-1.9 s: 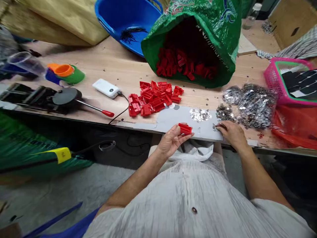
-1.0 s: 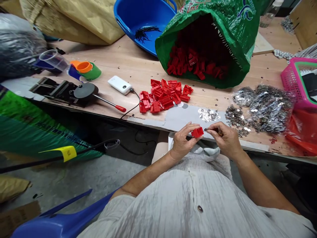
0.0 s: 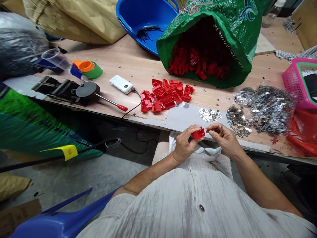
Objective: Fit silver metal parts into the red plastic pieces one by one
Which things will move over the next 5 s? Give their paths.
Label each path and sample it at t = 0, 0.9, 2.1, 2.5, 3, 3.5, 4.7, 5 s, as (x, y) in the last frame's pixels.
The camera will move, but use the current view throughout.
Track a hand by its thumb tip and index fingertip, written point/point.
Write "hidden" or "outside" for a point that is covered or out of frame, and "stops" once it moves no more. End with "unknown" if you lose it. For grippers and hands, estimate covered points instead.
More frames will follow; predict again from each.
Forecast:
red plastic piece: (199, 134) (200, 142) (194, 128) (198, 129) (198, 130) (193, 126) (192, 127) (198, 133)
small yellow-handled screwdriver: (213, 135) (214, 136) (224, 122) (213, 129) (216, 129) (205, 132) (207, 129) (206, 129)
left hand: (204, 139)/(202, 130) (205, 149)/(204, 140) (195, 132)/(193, 119) (199, 133)/(201, 122) (197, 130)/(199, 122) (197, 132)/(198, 123) (199, 132)/(197, 126) (196, 126)/(193, 132)
right hand: (209, 131)/(207, 130) (204, 141)/(208, 138) (214, 124)/(216, 123) (202, 133)/(205, 131) (207, 130)/(207, 129) (204, 134)/(201, 130) (206, 132)/(203, 128) (203, 137)/(197, 128)

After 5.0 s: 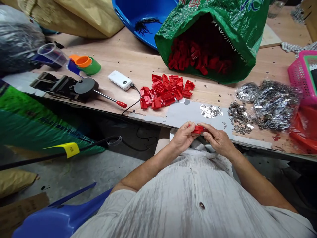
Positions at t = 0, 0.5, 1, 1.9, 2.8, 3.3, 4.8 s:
red plastic piece: (198, 130) (197, 130) (194, 125) (196, 127) (197, 136) hidden hidden
left hand: (196, 123)/(194, 128) (195, 122)/(197, 126) (189, 119)/(193, 122) (191, 121)/(195, 123) (195, 131)/(193, 135) (197, 142)/(196, 136) (194, 127)/(193, 125)
right hand: (203, 134)/(198, 124) (203, 134)/(197, 126) (203, 128)/(204, 127) (204, 131)/(204, 122) (218, 122)/(211, 120) (227, 126)/(227, 126) (212, 125)/(212, 125)

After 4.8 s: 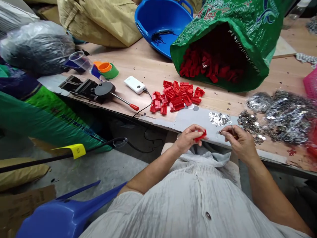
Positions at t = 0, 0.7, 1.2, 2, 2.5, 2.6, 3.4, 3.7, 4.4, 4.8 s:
red plastic piece: (201, 136) (204, 136) (209, 134) (210, 137) (210, 139) (211, 140) (202, 131) (201, 130) (207, 137) (207, 140)
small yellow-handled screwdriver: hidden (227, 133) (228, 135) (227, 136) (226, 136) (226, 137) (228, 129) (226, 131) (219, 134) (219, 138)
left hand: (205, 134)/(203, 132) (215, 136)/(213, 139) (215, 139)/(213, 130) (214, 143)/(211, 133) (215, 145)/(212, 135) (216, 148)/(214, 136) (205, 133)/(203, 125) (206, 134)/(202, 126) (212, 141)/(212, 133) (213, 146)/(210, 137)
right hand: (222, 132)/(222, 133) (217, 135)/(216, 136) (222, 135)/(219, 134) (217, 138)/(212, 137) (217, 138)/(218, 137) (216, 139)/(219, 139) (221, 131)/(219, 129) (220, 129)/(215, 126) (210, 136)/(212, 133) (210, 141)/(213, 137)

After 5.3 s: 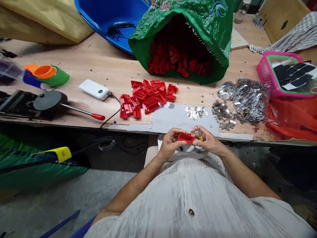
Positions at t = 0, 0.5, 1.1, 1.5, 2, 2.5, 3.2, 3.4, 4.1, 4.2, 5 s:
red plastic piece: (186, 138) (184, 133) (182, 132) (184, 128) (184, 127) (184, 128) (181, 125) (181, 125) (179, 128) (178, 127) (185, 135)
small yellow-handled screwdriver: (200, 135) (200, 132) (201, 128) (202, 126) (202, 132) (203, 128) (193, 130) (193, 130) (191, 127) (195, 127) hidden
left hand: (187, 143)/(183, 133) (186, 138)/(183, 128) (185, 135)/(182, 126) (186, 130)/(184, 118) (186, 130)/(185, 118) (187, 132)/(185, 121) (185, 131)/(186, 122) (185, 131)/(186, 123) (186, 133)/(185, 125) (186, 132)/(183, 125) (181, 129)/(181, 136)
right hand: (193, 140)/(193, 133) (211, 117)/(210, 117) (208, 114)/(207, 113) (195, 128)/(191, 127) (193, 132)/(190, 133) (195, 130)/(191, 122) (190, 131)/(186, 129) (190, 131)/(186, 130) (192, 129)/(188, 126) (195, 130)/(191, 125) (192, 131)/(185, 130)

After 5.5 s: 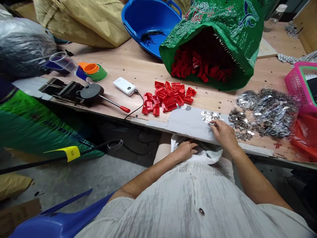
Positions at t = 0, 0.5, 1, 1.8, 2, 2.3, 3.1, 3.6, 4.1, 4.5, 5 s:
red plastic piece: hidden hidden hidden (195, 126) (197, 128) (199, 130) (202, 134) (202, 138) (202, 139) (203, 142) (202, 137)
small yellow-handled screwdriver: hidden hidden hidden hidden hidden (229, 128) (218, 134) (216, 137) (217, 132) stops
small silver metal part: hidden hidden hidden hidden (230, 127) (218, 126) (207, 130) hidden hidden hidden hidden
left hand: (196, 151)/(200, 146) (185, 123)/(187, 119) (168, 105)/(169, 103) (197, 131)/(190, 120) (198, 133)/(195, 124) (199, 134)/(204, 125) (199, 133)/(204, 128) (200, 135)/(205, 131) (201, 136)/(205, 132) (204, 138)/(205, 133) (207, 142)/(206, 134)
right hand: (212, 126)/(209, 123) (205, 119)/(205, 119) (217, 122)/(216, 121) (234, 127)/(233, 128) (233, 126)/(233, 126) (221, 127)/(221, 126) (211, 132)/(206, 132) (209, 135)/(204, 135) (209, 135)/(210, 135) (207, 138)/(212, 138) (207, 135)/(212, 135)

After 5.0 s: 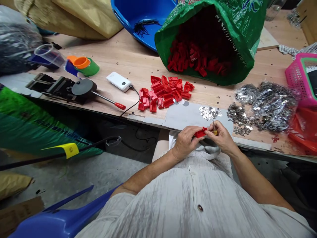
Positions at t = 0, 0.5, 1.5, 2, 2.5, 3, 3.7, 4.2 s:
red plastic piece: (201, 133) (201, 137) (192, 127) (194, 124) (195, 127) (192, 125) (193, 125) (190, 126)
small yellow-handled screwdriver: (214, 129) (214, 131) (211, 129) (210, 127) (211, 128) (205, 130) (201, 130) (205, 127)
left hand: (205, 138)/(205, 130) (205, 142)/(204, 135) (195, 131)/(191, 122) (196, 126)/(195, 114) (197, 129)/(197, 119) (196, 130)/(198, 122) (195, 130)/(198, 123) (197, 132)/(195, 124)
right hand: (205, 131)/(210, 131) (205, 136)/(207, 132) (205, 115)/(206, 115) (203, 127)/(200, 128) (202, 132)/(201, 128) (203, 131)/(199, 128) (201, 130)/(197, 131) (205, 130)/(202, 127)

